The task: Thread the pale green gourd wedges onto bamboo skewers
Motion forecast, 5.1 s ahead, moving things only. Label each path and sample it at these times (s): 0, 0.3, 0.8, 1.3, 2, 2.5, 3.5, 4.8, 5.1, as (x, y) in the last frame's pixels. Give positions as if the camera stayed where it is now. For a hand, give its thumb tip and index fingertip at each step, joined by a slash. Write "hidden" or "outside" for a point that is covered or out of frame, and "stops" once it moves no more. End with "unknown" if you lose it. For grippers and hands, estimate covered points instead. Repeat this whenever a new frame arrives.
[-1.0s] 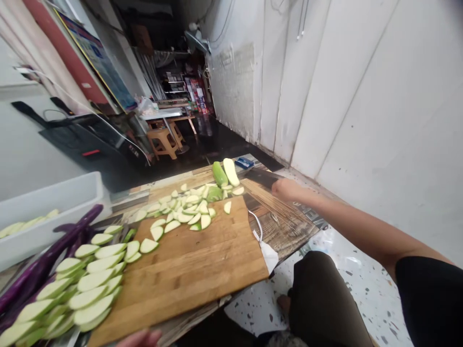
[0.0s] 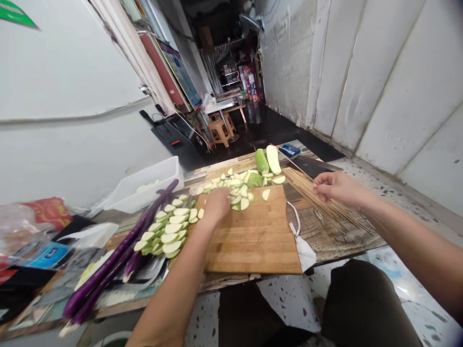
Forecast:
bamboo skewer: (307, 175) (291, 214) (270, 207) (268, 211) (266, 211) (265, 211) (265, 213) (265, 223) (263, 221)
pale green gourd wedge: hidden hidden (247, 183) (237, 185) (232, 183) (233, 182) (239, 183) stops
left hand: (230, 197)/(232, 191) (235, 193)/(234, 194) (247, 179)/(248, 181) (236, 180)/(235, 180) (230, 179)/(229, 180) (231, 180)/(231, 180) (238, 181)/(237, 182) stops
right hand: (314, 190)/(315, 190) (288, 209)/(279, 211) (265, 210)/(256, 202) (264, 213)/(255, 201) (261, 212)/(254, 204) (261, 212)/(254, 204) (253, 206)/(249, 207) (246, 200)/(245, 206) (247, 202)/(250, 210)

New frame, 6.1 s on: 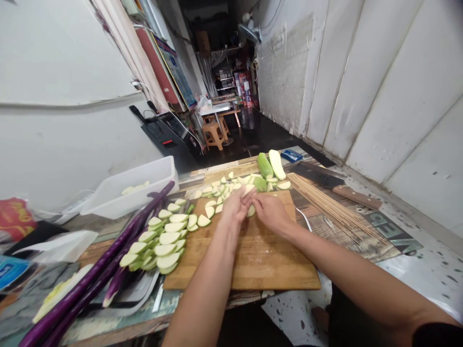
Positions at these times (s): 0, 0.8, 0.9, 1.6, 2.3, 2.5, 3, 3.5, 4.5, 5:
bamboo skewer: (272, 218) (270, 193) (283, 192) (282, 197) (270, 214) (271, 215) (269, 215) (269, 215) (277, 225) (276, 223)
pale green gourd wedge: (250, 189) (255, 182) (270, 178) (269, 185) (252, 202) stops
pale green gourd wedge: hidden hidden hidden (246, 200) (226, 186) (228, 186) (228, 188) (228, 188) (232, 187) (234, 188)
left hand: (246, 187)/(246, 187) (239, 182)/(239, 184) (250, 195)/(244, 200) (245, 196)/(244, 203) (224, 184)/(227, 183) (225, 186)/(227, 183) (225, 186)/(226, 184) (226, 186)/(225, 185) (231, 184)/(229, 184) (232, 185)/(230, 185)
right hand: (255, 200)/(255, 206) (264, 193)/(262, 200) (276, 189)/(271, 192) (276, 195)/(271, 202) (264, 211)/(258, 217) stops

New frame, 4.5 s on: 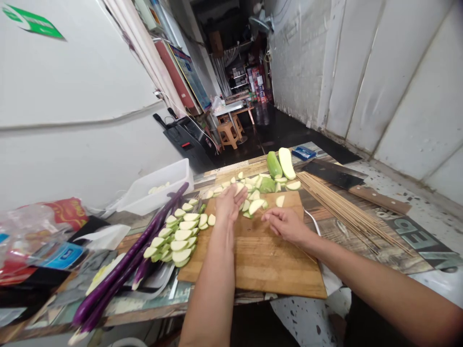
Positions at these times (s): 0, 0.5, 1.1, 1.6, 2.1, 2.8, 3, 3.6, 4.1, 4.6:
bamboo skewer: (281, 229) (281, 227) (275, 223) (276, 224) (276, 223) stops
pale green gourd wedge: (239, 189) (240, 190) (243, 189) (242, 190) (243, 191) (243, 191) (243, 191) (246, 192) stops

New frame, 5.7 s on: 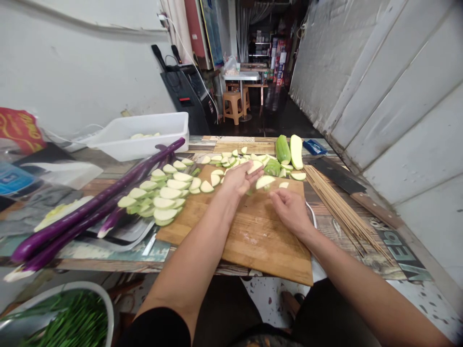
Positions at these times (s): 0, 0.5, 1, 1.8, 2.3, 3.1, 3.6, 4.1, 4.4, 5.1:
pale green gourd wedge: (265, 181) (265, 182) (265, 181) (272, 176) (277, 178) (270, 176) (271, 180) (266, 186) (267, 184) (269, 183)
pale green gourd wedge: (255, 168) (256, 168) (257, 168) (264, 163) (268, 158) (261, 158) (257, 158) (250, 165) (255, 167) (261, 170)
left hand: (253, 163)/(251, 160) (254, 163)/(252, 161) (255, 165)/(253, 162) (273, 169)/(273, 170) (273, 163)/(275, 167) (267, 168)/(271, 169) (252, 154)/(257, 156) (247, 157)/(250, 157) (254, 160)/(256, 160) (260, 163)/(262, 164)
right hand: (272, 193)/(272, 204) (271, 191)/(267, 199) (272, 192)/(270, 202) (277, 187)/(270, 196) (280, 184)/(273, 192) (275, 190)/(268, 196) (276, 190)/(268, 193) (273, 195)/(265, 198) (273, 194)/(265, 197) (274, 192)/(271, 202)

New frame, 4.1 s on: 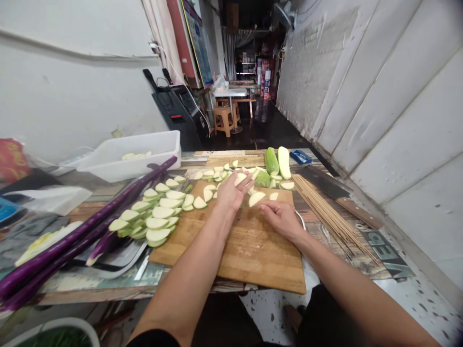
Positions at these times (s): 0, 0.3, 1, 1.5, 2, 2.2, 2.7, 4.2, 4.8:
bamboo skewer: (269, 213) (268, 211) (269, 211) (273, 206) (277, 203) (276, 203) (270, 211) (289, 195) (280, 197)
pale green gourd wedge: (256, 199) (257, 197) (258, 195) (263, 189) (267, 186) (269, 186) (259, 195) (284, 181) (274, 185)
pale green gourd wedge: (240, 179) (245, 181) (251, 183) (254, 177) (261, 174) (263, 174) (253, 184) (281, 172) (269, 177)
pale green gourd wedge: hidden hidden hidden hidden hidden hidden hidden (256, 196) (246, 178)
left hand: (237, 172)/(240, 171) (243, 174)/(245, 174) (249, 177)/(251, 177) (244, 171)/(246, 174) (275, 188)/(274, 189) (275, 186)/(271, 188) (249, 177)/(252, 176) (260, 200)/(257, 193) (248, 180)/(247, 179)
right hand: (262, 206)/(255, 210) (263, 205)/(256, 209) (264, 204)/(261, 213) (268, 199)/(261, 202) (273, 197)/(265, 201) (274, 196)/(265, 198) (265, 204)/(261, 212) (286, 189)/(278, 188) (278, 193)/(268, 196)

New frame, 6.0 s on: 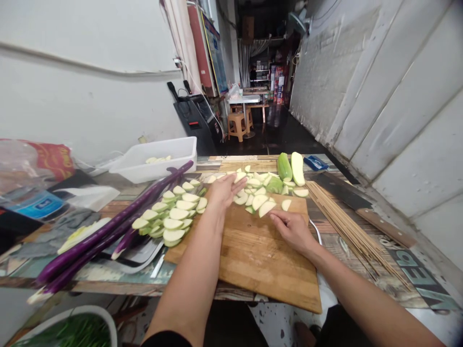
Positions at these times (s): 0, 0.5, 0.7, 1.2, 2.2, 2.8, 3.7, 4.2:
bamboo skewer: (275, 218) (275, 217) (276, 217) (277, 217) (277, 217) (279, 215) (301, 202) (298, 202)
pale green gourd wedge: (267, 207) (267, 207) (268, 207) (268, 207) (268, 205) (271, 204) (298, 188) (292, 190)
pale green gourd wedge: (260, 201) (260, 201) (260, 201) (261, 201) (261, 198) (263, 196) (295, 179) (290, 182)
pale green gourd wedge: (239, 178) (241, 178) (242, 177) (246, 179) (249, 180) (255, 182) (293, 170) (289, 173)
left hand: (238, 175)/(235, 175) (239, 175)/(237, 175) (239, 175)/(238, 175) (243, 176)/(242, 176) (246, 177)/(246, 177) (253, 179)/(254, 179) (244, 184)/(243, 180) (246, 202)/(250, 198)
right hand: (273, 216)/(266, 223) (273, 216)/(267, 222) (274, 216)/(266, 220) (274, 215)/(266, 217) (273, 212)/(267, 218) (275, 211)/(268, 215) (299, 196)/(290, 197) (295, 199)/(287, 201)

